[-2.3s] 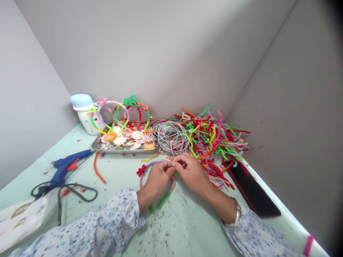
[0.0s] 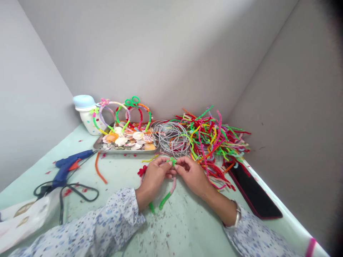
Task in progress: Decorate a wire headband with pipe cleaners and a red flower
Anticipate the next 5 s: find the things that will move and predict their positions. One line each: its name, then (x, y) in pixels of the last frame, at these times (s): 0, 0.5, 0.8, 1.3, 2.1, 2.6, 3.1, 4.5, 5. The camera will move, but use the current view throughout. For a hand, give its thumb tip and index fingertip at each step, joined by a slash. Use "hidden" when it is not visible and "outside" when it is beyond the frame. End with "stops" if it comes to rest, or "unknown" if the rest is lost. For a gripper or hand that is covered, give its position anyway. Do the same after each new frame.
left hand: (175, 163)/(174, 162) (178, 166)/(178, 166) (178, 167)/(177, 169) (176, 163)/(175, 164) (175, 164)/(175, 164) (175, 163)/(175, 163) (176, 165)/(175, 167) stops
right hand: (177, 166)/(176, 165) (179, 164)/(177, 164) (179, 164)/(178, 167) (177, 160)/(176, 163) (178, 164)/(179, 171) (177, 162)/(176, 167) (177, 165)/(178, 171) (175, 165)/(172, 166) (175, 166)/(171, 170)

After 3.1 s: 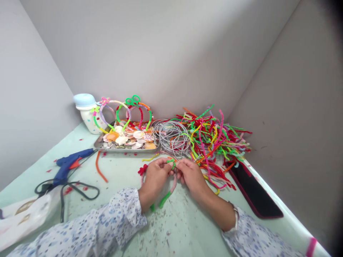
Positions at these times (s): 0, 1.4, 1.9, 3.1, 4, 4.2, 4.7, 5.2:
left hand: (176, 164)/(175, 166) (173, 158)/(173, 163) (174, 159)/(173, 165) (171, 157)/(174, 163) (175, 163)/(176, 167) (175, 164)/(175, 167) (175, 164)/(178, 165) (172, 158)/(172, 166)
right hand: (177, 164)/(178, 170) (176, 164)/(172, 166) (175, 165)/(171, 169) (178, 165)/(174, 168) (180, 163)/(176, 164) (177, 165)/(174, 162) stops

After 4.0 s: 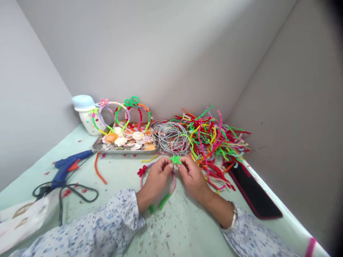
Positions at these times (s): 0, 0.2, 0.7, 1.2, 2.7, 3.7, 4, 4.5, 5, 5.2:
green pipe cleaner flower: (176, 160) (175, 161) (177, 162) (176, 163) (181, 156) (189, 152) (196, 147) (194, 147) (187, 151) (186, 150)
pink, purple and green headband with red flower: (161, 186) (161, 186) (161, 186) (161, 186) (159, 183) (177, 180) (179, 173) (179, 168) stops
left hand: (175, 164)/(175, 168) (174, 165)/(175, 168) (175, 165)/(178, 166) (172, 159)/(172, 167) (154, 159)/(152, 160) (175, 153)/(181, 153) (175, 166)/(180, 158) (175, 152)/(174, 152) (183, 156)/(181, 157) (185, 157)/(180, 156)
right hand: (179, 164)/(176, 165) (176, 166)/(174, 163) (175, 166)/(175, 163) (175, 165)/(173, 163) (180, 161)/(181, 163) (187, 156)/(187, 157) (193, 151)/(194, 154) (194, 152)/(192, 152) (185, 157)/(184, 157) (187, 157)/(184, 156)

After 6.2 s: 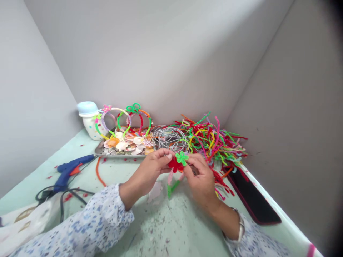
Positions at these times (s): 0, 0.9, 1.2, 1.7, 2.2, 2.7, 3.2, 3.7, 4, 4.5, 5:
left hand: (174, 156)/(175, 158) (170, 161)/(179, 158) (172, 162)/(177, 157) (175, 158)/(178, 154) (176, 159)/(178, 158) (177, 165)/(180, 161) (178, 165)/(181, 162) (177, 163)/(178, 161) stops
right hand: (185, 165)/(181, 164) (181, 167)/(179, 165) (182, 166)/(180, 165) (181, 163)/(176, 160) (179, 164)/(178, 164) (180, 164)/(179, 164) (187, 163)/(183, 147) (187, 164)/(179, 151) (186, 165)/(180, 160) (185, 166)/(178, 161) (186, 164)/(181, 160)

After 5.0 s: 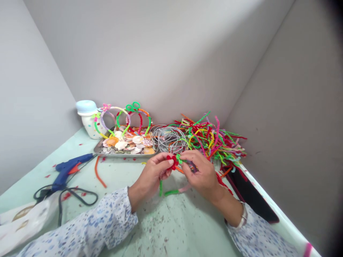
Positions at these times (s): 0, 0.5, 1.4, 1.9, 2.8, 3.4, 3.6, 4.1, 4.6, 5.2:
left hand: (175, 162)/(174, 159) (177, 162)/(177, 162) (178, 164)/(178, 160) (177, 162)/(176, 157) (174, 161)/(176, 155) (174, 160)/(172, 161) (172, 162)/(171, 162) (173, 159)/(172, 160) (169, 165)/(173, 153) (179, 165)/(174, 169)

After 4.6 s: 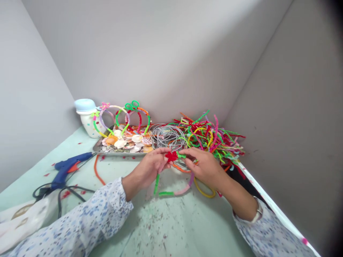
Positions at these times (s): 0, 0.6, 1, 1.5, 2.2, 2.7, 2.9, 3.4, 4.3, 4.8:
green pipe cleaner flower: (182, 156) (176, 158) (175, 158) (175, 159) (175, 160) stops
pink, purple and green headband with red flower: (174, 174) (172, 177) (172, 177) (171, 178) (171, 179) (172, 180) stops
left hand: (168, 162)/(172, 150) (177, 163)/(173, 167) (177, 162)/(171, 166) (176, 164)/(172, 167) (176, 167)/(172, 169) (175, 167)/(173, 164) (176, 168)/(173, 167) (174, 169)/(171, 169) stops
right hand: (188, 159)/(178, 154) (183, 160)/(175, 156) (181, 161)/(174, 156) (180, 162)/(173, 157) (179, 162)/(174, 159) (179, 162)/(174, 159) (179, 162)/(174, 159) stops

